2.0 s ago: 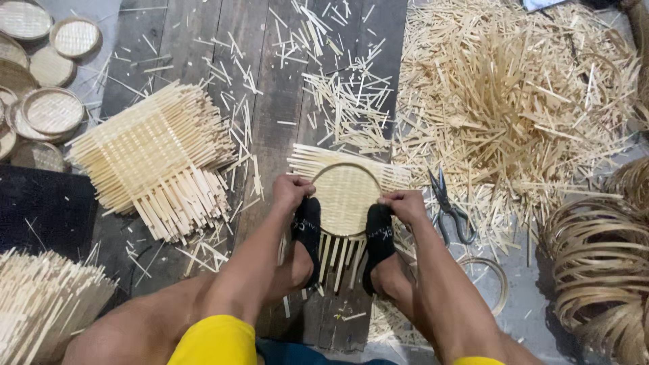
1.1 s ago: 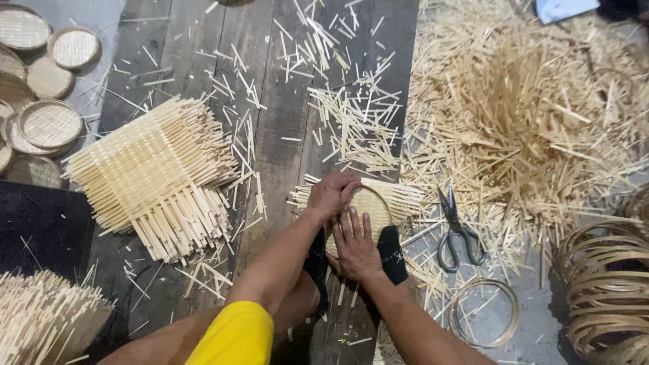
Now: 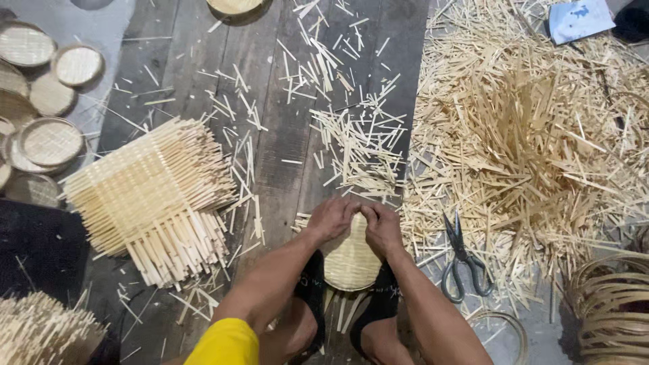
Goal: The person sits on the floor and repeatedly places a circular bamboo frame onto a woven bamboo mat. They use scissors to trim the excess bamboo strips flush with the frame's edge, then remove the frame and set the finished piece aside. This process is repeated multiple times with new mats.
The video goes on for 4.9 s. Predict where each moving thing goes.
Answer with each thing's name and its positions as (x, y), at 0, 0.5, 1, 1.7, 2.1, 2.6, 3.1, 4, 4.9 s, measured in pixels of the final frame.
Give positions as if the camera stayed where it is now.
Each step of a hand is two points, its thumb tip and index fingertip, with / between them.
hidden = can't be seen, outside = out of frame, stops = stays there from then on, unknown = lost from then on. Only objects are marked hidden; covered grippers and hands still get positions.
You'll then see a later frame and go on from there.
large metal scissors: (460, 255) (460, 255) (460, 255) (453, 255) (454, 283) (414, 278) (411, 263) (427, 262) (422, 262)
woven bamboo mat: (351, 251) (349, 256) (363, 246) (342, 260) (353, 255) (367, 254) (364, 256) stops
round wooden mold: hidden hidden (359, 270) (340, 262) (350, 255) (365, 258) stops
left hand: (356, 204)/(352, 207) (351, 205)/(348, 208) (375, 239)/(365, 206) (356, 285)/(342, 249) (370, 272)/(361, 230) (384, 279)/(364, 241) (376, 284)/(368, 240) (364, 283)/(374, 243) (358, 287)/(377, 246)
right hand: (365, 209)/(362, 208) (366, 210)/(366, 217) (479, 237)/(486, 238) (444, 278)/(467, 267) (439, 301)/(450, 300) (418, 301)/(429, 284) (419, 274)/(437, 264) (428, 268)/(440, 259) (423, 268)/(440, 256)

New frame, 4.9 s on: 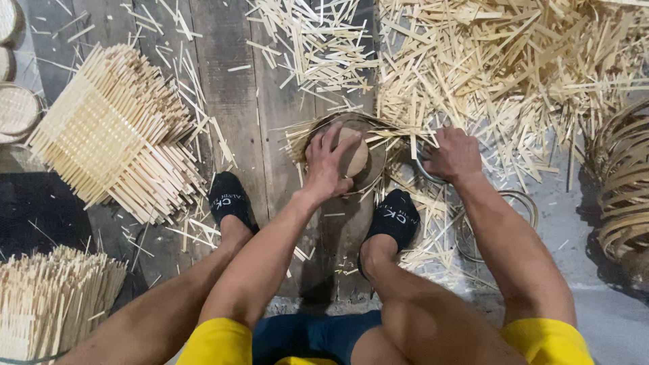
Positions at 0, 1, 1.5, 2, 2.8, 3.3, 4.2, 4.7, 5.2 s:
large metal scissors: (416, 147) (400, 142) (392, 143) (394, 138) (461, 131) (459, 134) (419, 140) (470, 126) (470, 126)
round wooden mold: (345, 153) (341, 151) (339, 151) (336, 154) (340, 176) (339, 170) stops
left hand: (347, 186)/(357, 137) (359, 174)/(342, 127) (360, 175)/(347, 129) (342, 190)/(359, 144) (350, 148)/(336, 128) (311, 165)/(313, 164) (315, 162)/(306, 160) (357, 134)/(353, 124) (320, 133)/(314, 133)
right hand: (420, 154)/(439, 136) (405, 153)/(432, 134) (401, 153)/(422, 139) (404, 153)/(425, 138) (380, 177)/(379, 174) (457, 169)/(479, 150) (426, 151)/(436, 146) (379, 156)/(381, 157) (374, 174)/(374, 172)

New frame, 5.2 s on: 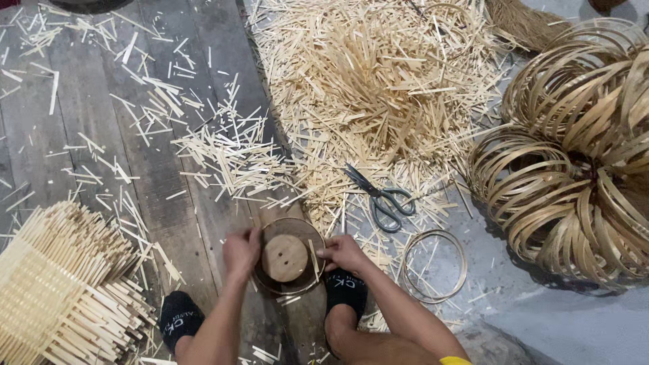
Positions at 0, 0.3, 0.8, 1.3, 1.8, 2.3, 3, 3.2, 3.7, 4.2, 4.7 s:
woven bamboo mat: hidden hidden hidden (294, 226) (274, 233) (219, 196) hidden hidden hidden hidden hidden
thin bamboo hoop: hidden hidden hidden (294, 226) (274, 233) (219, 196) hidden hidden hidden hidden hidden
round wooden mold: (287, 257) (287, 256) (287, 240) (294, 239) (296, 244) (338, 239) (278, 225) (282, 220) (282, 220) hidden hidden
woven bamboo mat: (30, 294) (30, 294) (30, 294) (30, 294) (30, 294) (30, 294) (30, 294) (30, 294) outside (256, 223) (268, 231)
left hand: (260, 229)/(255, 231) (259, 243)/(256, 244) (272, 262)/(277, 258) (272, 256)/(268, 245) (246, 217)/(254, 224) (209, 233)/(211, 231) (216, 234)/(202, 221) (119, 262)/(74, 263) (35, 291)/(22, 275) (301, 279)/(306, 247) (238, 246)/(229, 242)
right hand: (315, 251)/(315, 249) (317, 248)/(320, 253) (311, 250)/(311, 255) (312, 242)/(306, 239) (304, 259)/(308, 228) (353, 249)/(347, 229) (303, 226)/(299, 221) (318, 235)/(317, 242) (323, 238)/(321, 243) (310, 219)/(309, 216) (306, 229)/(307, 220)

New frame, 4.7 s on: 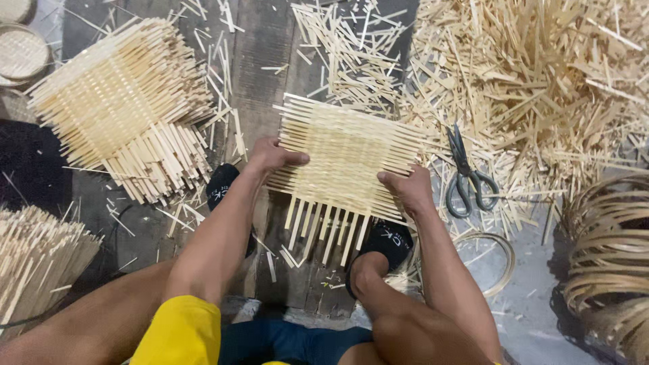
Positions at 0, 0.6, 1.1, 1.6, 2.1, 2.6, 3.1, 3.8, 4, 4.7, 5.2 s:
woven bamboo mat: (344, 159) (345, 165) (330, 170) (342, 162) (342, 171) stops
thin bamboo hoop: (480, 266) (480, 266) (480, 266) (479, 276) (483, 313) (411, 307) (362, 217) (367, 208) (362, 202) (342, 161) (342, 159)
left hand: (307, 158)/(297, 149) (322, 191)/(336, 155) (316, 222)/(340, 178) (341, 205)/(350, 153) (453, 148)/(459, 196) (347, 146)/(342, 208) (324, 118)/(334, 135) (338, 120)/(326, 144) (333, 112)/(319, 135) (305, 150)/(303, 139) (304, 148)/(300, 141)
right hand: (380, 176)/(383, 168) (374, 178)/(379, 167) (464, 249)/(475, 255) (490, 241)/(493, 237) (469, 225)/(474, 209) (359, 210)/(368, 201) (470, 152)/(435, 157) (452, 155)/(428, 182) (442, 153)/(435, 181) (385, 160)/(391, 154) (385, 157)/(390, 151)

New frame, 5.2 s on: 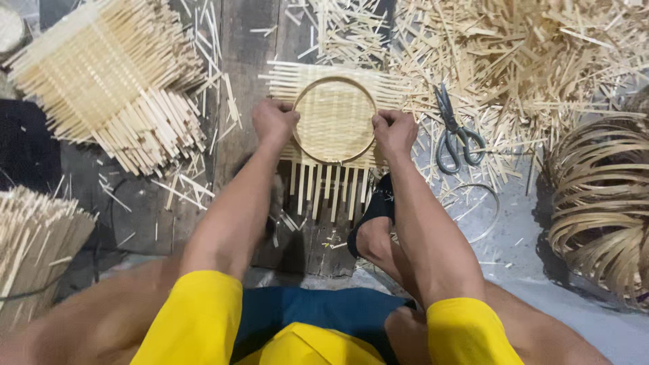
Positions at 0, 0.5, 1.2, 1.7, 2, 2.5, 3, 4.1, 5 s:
woven bamboo mat: (335, 119) (335, 119) (335, 119) (346, 114) (345, 114) (344, 115) (346, 113) (338, 119) (347, 96)
thin bamboo hoop: (335, 120) (338, 119) (333, 124) (341, 129) (341, 128) (343, 128) (341, 129) (335, 132) (347, 93)
left hand: (297, 114)/(291, 108) (303, 111)/(295, 103) (310, 104)/(302, 97) (337, 93)/(337, 88) (337, 92)/(339, 84) (338, 94)/(339, 85) (337, 93)/(338, 89) (338, 84)/(330, 93) (346, 131)/(354, 108)
right hand: (376, 118)/(381, 113) (374, 111)/(380, 109) (344, 134)/(366, 98) (314, 172)/(316, 135) (311, 168)/(316, 133) (314, 172)/(317, 133) (311, 175)/(314, 138) (355, 75)/(358, 88) (478, 136)/(482, 139)

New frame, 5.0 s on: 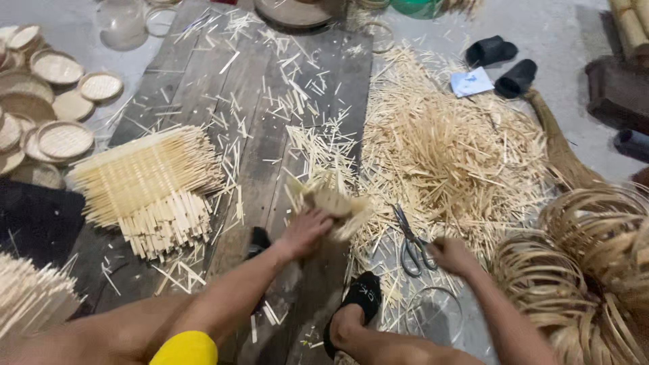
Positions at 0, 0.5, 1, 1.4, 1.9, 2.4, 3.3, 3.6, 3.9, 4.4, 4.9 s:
large metal scissors: (410, 239) (409, 241) (403, 267) (383, 270) (376, 257) (365, 248) (369, 248) (366, 238) (374, 244) (359, 231) (355, 234)
round wooden mold: hidden (309, 239) (319, 237) (323, 239) (329, 241) (330, 244) (327, 241) (325, 237) stops
woven bamboo mat: (327, 208) (312, 232) (321, 234) (324, 236) (330, 239) (332, 240) (328, 237) (327, 233) stops
left hand: (325, 237)/(331, 220) (331, 249)/(313, 214) (332, 261)/(335, 219) (340, 263)/(327, 225) (338, 270)/(337, 228) (340, 271)/(345, 236) (340, 266)/(336, 222) (337, 265)/(342, 225) (327, 266)/(344, 230) (337, 257)/(334, 218) (330, 262)/(339, 226)
right hand: (426, 248)/(430, 251) (394, 264)/(418, 255) (397, 285)/(406, 278) (377, 285)/(391, 274) (374, 272)/(392, 266) (373, 262)/(386, 265) (377, 257)/(386, 252) (367, 254)/(384, 246) (378, 254)/(391, 248) (368, 253)/(386, 247) (369, 254)/(380, 259)

